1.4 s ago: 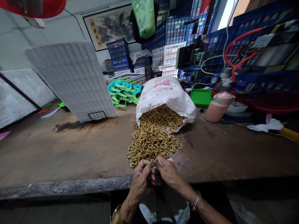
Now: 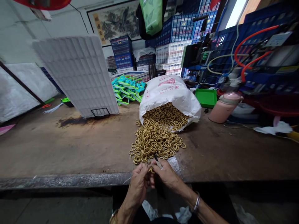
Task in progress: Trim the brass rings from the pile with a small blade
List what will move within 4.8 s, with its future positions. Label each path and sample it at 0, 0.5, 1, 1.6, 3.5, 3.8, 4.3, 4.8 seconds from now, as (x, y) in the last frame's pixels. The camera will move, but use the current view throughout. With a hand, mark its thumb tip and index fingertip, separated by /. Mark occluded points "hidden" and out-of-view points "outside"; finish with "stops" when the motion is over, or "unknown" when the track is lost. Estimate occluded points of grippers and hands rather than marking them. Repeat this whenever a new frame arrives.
small blade with white-wrapped handle: (158, 163) (159, 163) (159, 161) (158, 163) (149, 170) (156, 172) (157, 168) (154, 174)
left hand: (148, 164)/(150, 169) (149, 168)/(151, 172) (149, 165)/(150, 170) (151, 168)/(151, 172) (166, 197)/(164, 202) (149, 175)/(148, 175) (150, 173)/(153, 181) (148, 171)/(150, 176)
right hand: (152, 162)/(153, 168) (152, 161)/(153, 166) (151, 164)/(152, 168) (152, 162)/(152, 167) (155, 173)/(151, 169) (154, 174)/(152, 173) (152, 168)/(154, 173) (158, 179)/(154, 178)

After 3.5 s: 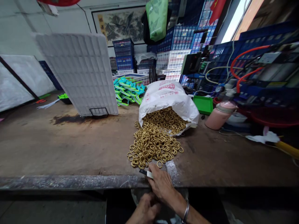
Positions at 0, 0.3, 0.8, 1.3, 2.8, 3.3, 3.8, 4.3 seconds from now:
small blade with white-wrapped handle: (147, 174) (154, 175) (156, 172) (152, 178) (161, 165) (158, 165) (155, 170) (156, 160)
small bunch of brass rings: hidden (147, 179) (149, 178) (147, 176) (152, 168) (150, 166) (149, 167) (145, 173)
left hand: (164, 201)/(162, 207) (148, 178)/(146, 178) (149, 176)/(151, 184) (147, 174)/(148, 179) (151, 167)/(152, 173) (149, 166)/(152, 176) (150, 165)/(150, 173) (145, 169)/(150, 177)
right hand: (153, 176)/(149, 172) (152, 177)/(151, 176) (151, 171)/(153, 176) (156, 182)/(151, 182) (155, 165)/(156, 167) (151, 163)/(153, 168) (160, 176)/(154, 174) (158, 162)/(154, 161)

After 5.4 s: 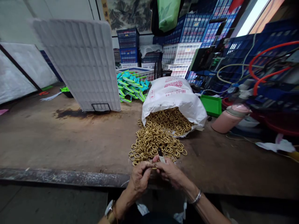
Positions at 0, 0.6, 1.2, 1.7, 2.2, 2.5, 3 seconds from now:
small blade with white-wrapped handle: (162, 157) (159, 163) (154, 170) (151, 163) (153, 158) (160, 158) (156, 163)
small bunch of brass rings: (153, 168) (150, 169) (149, 171) (139, 188) (135, 180) (145, 173) (148, 167)
left hand: (151, 169)/(155, 168) (150, 168)/(151, 174) (147, 167)/(147, 172) (142, 171)/(146, 176) (137, 165)/(139, 170) (145, 162)/(146, 161) (151, 165)/(149, 168)
right hand: (154, 163)/(154, 162) (150, 165)/(154, 169) (159, 176)/(152, 174) (155, 167)/(149, 163) (150, 159)/(148, 159) (151, 160)/(150, 162) (150, 162)/(152, 167)

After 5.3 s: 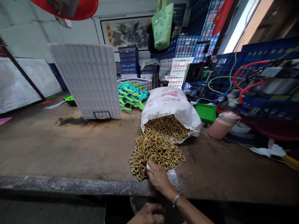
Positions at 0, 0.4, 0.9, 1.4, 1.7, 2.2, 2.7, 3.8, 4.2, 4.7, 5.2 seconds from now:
small blade with white-wrapped handle: (148, 167) (163, 164) (164, 162) (164, 159) (162, 162) (160, 162) (154, 169) (154, 167) (155, 168) (154, 166) (155, 165)
small bunch of brass rings: hidden hidden (156, 168) (156, 167) (153, 167) (154, 170) (151, 169) (148, 171) (148, 174) stops
left hand: (167, 222)/(169, 221) (150, 176)/(153, 175) (156, 172)/(160, 168) (153, 171)/(157, 169) (153, 170)/(156, 171) (153, 169)/(152, 172) (150, 166)/(150, 170) (144, 165)/(147, 171) (145, 170)/(146, 172) stops
right hand: (151, 169)/(148, 169) (159, 164)/(158, 166) (158, 164)/(156, 164) (156, 162)/(159, 165) (154, 162)/(156, 167) (153, 162)/(154, 166) (161, 173)/(155, 173) (147, 167)/(148, 174) (148, 166)/(149, 171) stops

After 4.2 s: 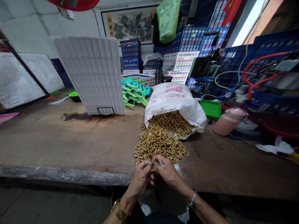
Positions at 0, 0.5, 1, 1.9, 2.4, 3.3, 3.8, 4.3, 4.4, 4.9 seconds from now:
small blade with white-wrapped handle: (160, 162) (159, 160) (159, 159) (154, 167) (154, 167) (159, 151) (160, 150) (158, 162) (159, 162) (159, 160)
small bunch of brass rings: (153, 167) (151, 167) (151, 167) (149, 167) (149, 168) (148, 180) (148, 177) (148, 172) (148, 172) (152, 169)
right hand: (153, 160)/(153, 165) (153, 159)/(154, 166) (152, 159)/(155, 165) (158, 171)/(154, 172) (159, 171)/(154, 171) (160, 152)/(160, 150) (161, 151)/(159, 151) (154, 162)/(154, 163) stops

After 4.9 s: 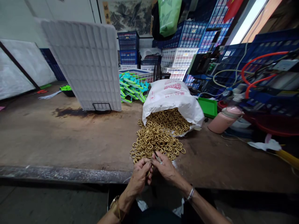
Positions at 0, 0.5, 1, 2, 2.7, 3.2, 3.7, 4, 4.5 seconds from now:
small blade with white-wrapped handle: (157, 157) (156, 164) (163, 158) (164, 150) (165, 164) (168, 166) (167, 170) (161, 177) (157, 177)
small bunch of brass rings: (150, 167) (147, 172) (148, 182) (148, 187) (157, 166) (160, 175) (157, 191) (156, 187) (155, 184)
left hand: (150, 162)/(151, 166) (147, 161)/(149, 165) (149, 168)/(151, 172) (150, 173)/(151, 180) (158, 161)/(156, 166) (162, 173)/(163, 177) (160, 176)/(159, 182) (158, 174)/(157, 179) (157, 177)/(157, 183)
right hand: (151, 158)/(153, 162) (157, 166)/(153, 167) (166, 162)/(161, 160) (161, 149)/(161, 154) (159, 162)/(160, 168) (161, 167)/(162, 174) (162, 170)/(161, 175) (163, 180)/(159, 181) (166, 179)/(159, 175)

